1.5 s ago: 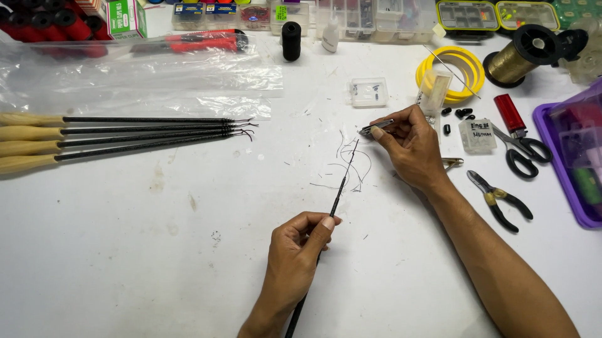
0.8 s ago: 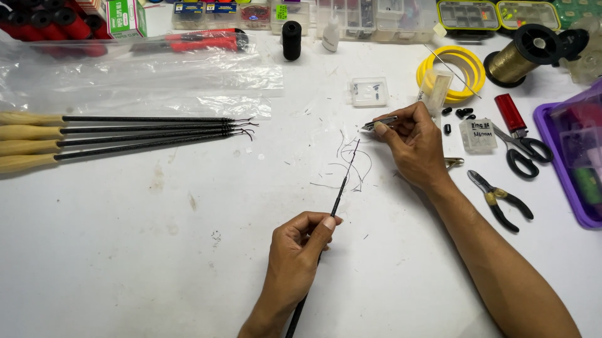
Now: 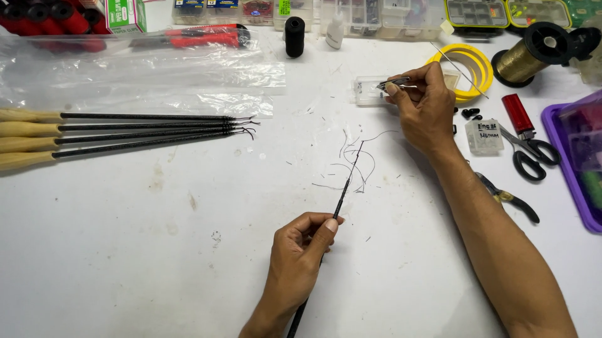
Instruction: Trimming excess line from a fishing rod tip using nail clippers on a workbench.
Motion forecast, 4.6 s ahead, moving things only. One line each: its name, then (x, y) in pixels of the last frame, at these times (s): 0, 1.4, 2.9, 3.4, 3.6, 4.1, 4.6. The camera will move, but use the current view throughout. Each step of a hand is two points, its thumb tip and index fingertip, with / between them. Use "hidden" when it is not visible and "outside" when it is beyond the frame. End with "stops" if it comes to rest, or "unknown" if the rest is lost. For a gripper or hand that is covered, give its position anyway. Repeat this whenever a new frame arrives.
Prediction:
black fishing rod tip section: (328, 237) (333, 250) (357, 253) stops
silver nail clippers: (395, 83) (419, 149) (400, 257) stops
left hand: (333, 222)/(341, 224) (337, 232)/(350, 222) (367, 247)/(370, 246) stops
right hand: (388, 85)/(407, 83) (415, 159)/(440, 150) (395, 266)/(428, 268) stops

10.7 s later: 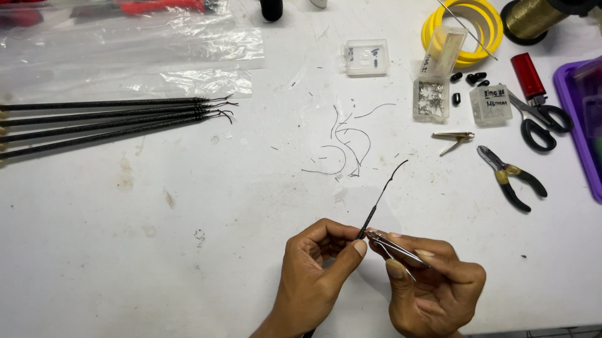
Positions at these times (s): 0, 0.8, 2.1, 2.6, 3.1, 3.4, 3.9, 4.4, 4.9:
silver nail clippers: (398, 250) (411, 250) (406, 249) stops
right hand: (391, 262)/(430, 259) (401, 268)/(442, 261) (404, 259)/(436, 254) (405, 260)/(434, 252) stops

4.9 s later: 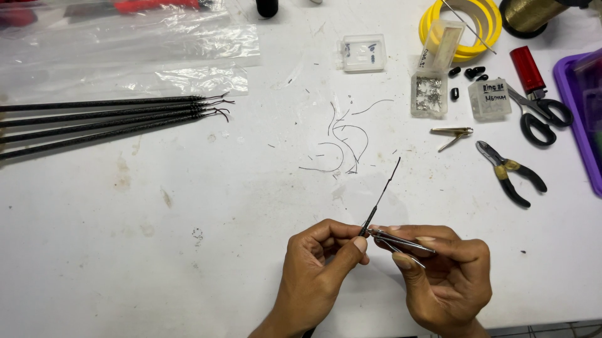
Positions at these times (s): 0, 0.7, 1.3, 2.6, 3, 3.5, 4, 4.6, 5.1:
silver nail clippers: (402, 242) (403, 242) (421, 236) (422, 238) (421, 239) (420, 239) (418, 244) (409, 263) (407, 262)
left hand: (364, 241)/(369, 240) (364, 241)/(369, 240) (361, 240)/(373, 242) (366, 240)/(382, 246) (367, 240)/(380, 249) (366, 241)/(377, 253) (367, 243)/(379, 253) (369, 248)/(374, 260) (368, 247)/(374, 258)
right hand: (400, 258)/(429, 246) (402, 259)/(430, 245) (418, 253)/(457, 239) (419, 257)/(458, 240) (419, 260)/(457, 242) (418, 260)/(455, 242) (416, 263)/(455, 247) (404, 283)/(438, 270) (403, 280)/(438, 268)

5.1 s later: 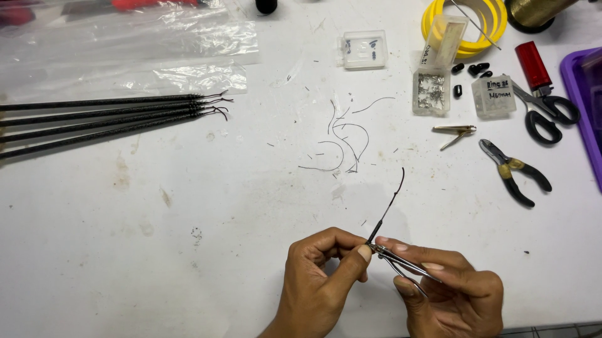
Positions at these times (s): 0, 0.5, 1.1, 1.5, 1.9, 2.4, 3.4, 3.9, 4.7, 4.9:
silver nail clippers: (405, 264) (407, 258) (407, 252) (408, 251) (408, 251) (409, 249) (415, 254) (431, 252) (439, 244) (438, 243)
left hand: (366, 248)/(373, 260) (366, 249)/(372, 258) (366, 250)/(371, 259) (366, 251)/(372, 260) (367, 252)/(372, 261) (368, 253)/(374, 262) (371, 256)/(375, 270) (373, 252)/(383, 258) (372, 250)/(390, 254) (373, 254)/(384, 255)
right hand: (401, 283)/(437, 271) (407, 270)/(436, 261) (413, 265)/(433, 248) (414, 263)/(434, 249) (414, 264)/(432, 248) (414, 260)/(430, 244) (423, 272)/(443, 249) (436, 270)/(471, 250) (447, 266)/(478, 243) (446, 263)/(476, 240)

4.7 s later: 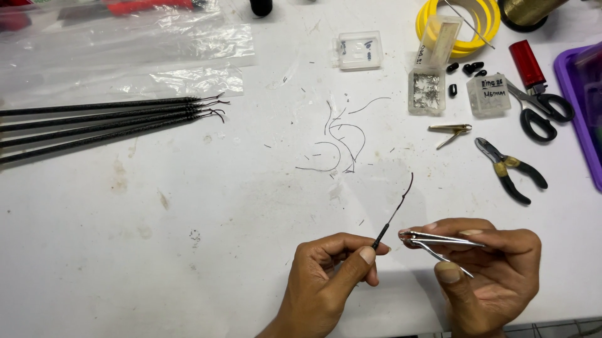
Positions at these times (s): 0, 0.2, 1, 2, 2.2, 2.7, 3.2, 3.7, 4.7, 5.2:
black fishing rod tip section: (361, 263) (360, 263) (359, 262) (360, 262) (359, 262) (359, 262) (360, 262) (358, 262) (344, 259) (345, 256)
silver nail clippers: (437, 242) (437, 241) (437, 241) (421, 257) (417, 260) (411, 260) (412, 262) (424, 253) (389, 39) (386, 40)
left hand: (371, 249)/(389, 253) (372, 253)/(383, 254) (375, 255)/(373, 247) (374, 250)/(382, 244) (373, 249)/(383, 247) (372, 250)/(383, 246) (374, 250)/(383, 247) (370, 248)/(382, 246) (355, 239)/(366, 237) (354, 239)/(366, 235)
right hand: (446, 264)/(476, 240) (444, 261)/(474, 238) (444, 260)/(473, 237) (422, 274)/(454, 261) (413, 275)/(448, 264) (413, 271)/(444, 270) (416, 275)/(445, 274) (427, 264)/(465, 260) (386, 40)/(407, 38) (381, 42)/(399, 40)

